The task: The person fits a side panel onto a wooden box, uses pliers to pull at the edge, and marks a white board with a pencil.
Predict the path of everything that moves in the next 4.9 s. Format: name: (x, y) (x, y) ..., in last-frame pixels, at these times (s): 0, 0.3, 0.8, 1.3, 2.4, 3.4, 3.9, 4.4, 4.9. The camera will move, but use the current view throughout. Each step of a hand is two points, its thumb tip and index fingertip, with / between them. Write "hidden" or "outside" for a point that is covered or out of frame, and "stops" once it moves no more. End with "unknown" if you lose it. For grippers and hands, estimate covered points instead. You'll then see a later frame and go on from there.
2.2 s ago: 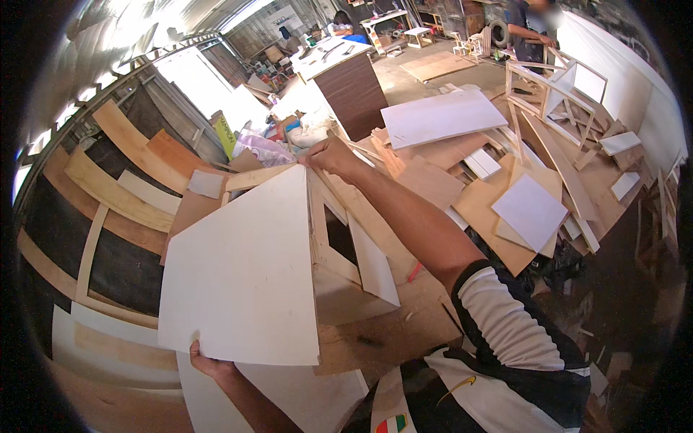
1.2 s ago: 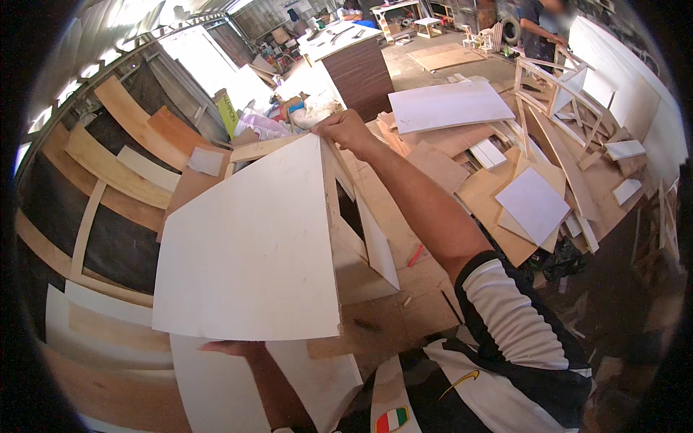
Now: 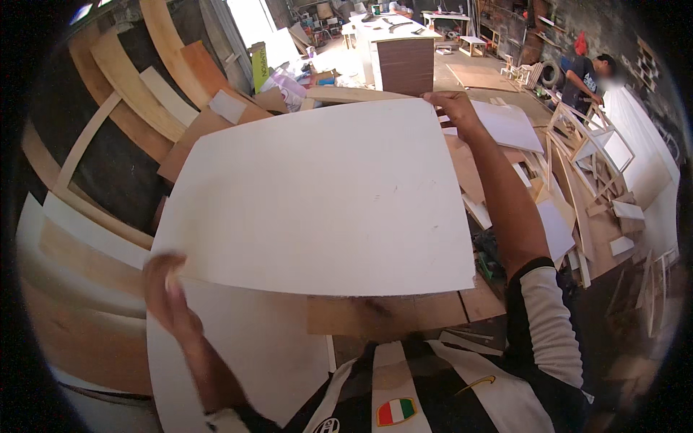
large white board: (323, 195) (321, 195) (320, 195) (339, 201) (325, 196) (314, 195) (298, 195) (294, 196) (293, 200)
black pencil with blue end: (463, 307) (463, 307) (463, 307) (463, 307) (461, 303) (498, 67) (322, 49) (309, 63) (311, 70)
left hand: (174, 276)/(177, 258) (309, 169)/(289, 130) unknown
right hand: (426, 97)/(423, 102) (425, 96)/(422, 100) (424, 96)/(420, 100) (426, 98)/(419, 99) (455, 300)/(459, 297) (488, 66)/(484, 66) (326, 56)/(333, 63) (310, 70)/(317, 82) (310, 86)/(313, 95)

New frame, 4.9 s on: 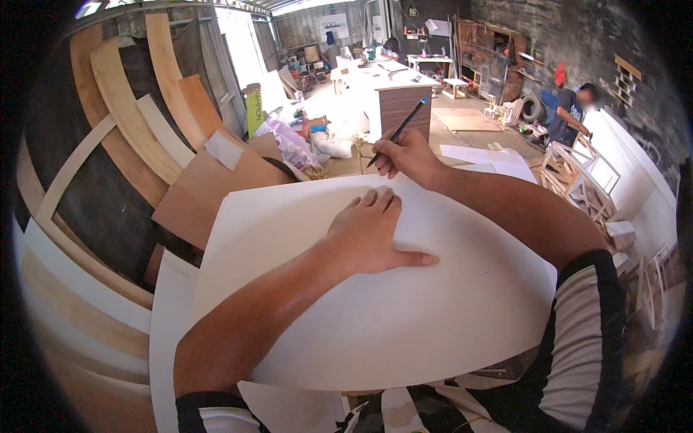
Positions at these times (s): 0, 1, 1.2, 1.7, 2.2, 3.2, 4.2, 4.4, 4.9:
black pencil with blue end: (397, 132) (393, 133) (393, 133) (393, 133) (392, 134) (393, 137) (393, 140) (400, 136) (509, 190)
right hand: (377, 146)/(377, 155) (366, 161)/(372, 164) (368, 161)/(372, 165) (366, 160)/(373, 164) (365, 161)/(372, 165) (365, 161)/(372, 164) (365, 162)/(371, 165) (367, 155)/(369, 159) (483, 171)/(481, 162)

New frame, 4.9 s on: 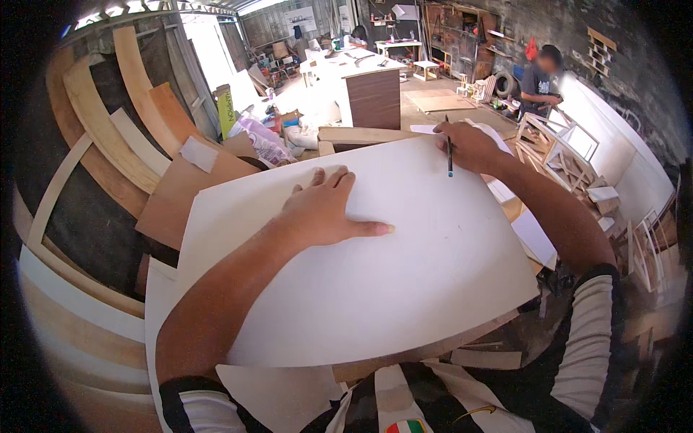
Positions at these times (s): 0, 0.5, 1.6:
large white board: (352, 249) (347, 250) (505, 188)
left hand: (382, 232)/(342, 177) (298, 418)/(275, 393) (518, 299)/(500, 264)
right hand: (442, 141)/(441, 134) (439, 143)/(439, 136) (603, 194)/(594, 186)

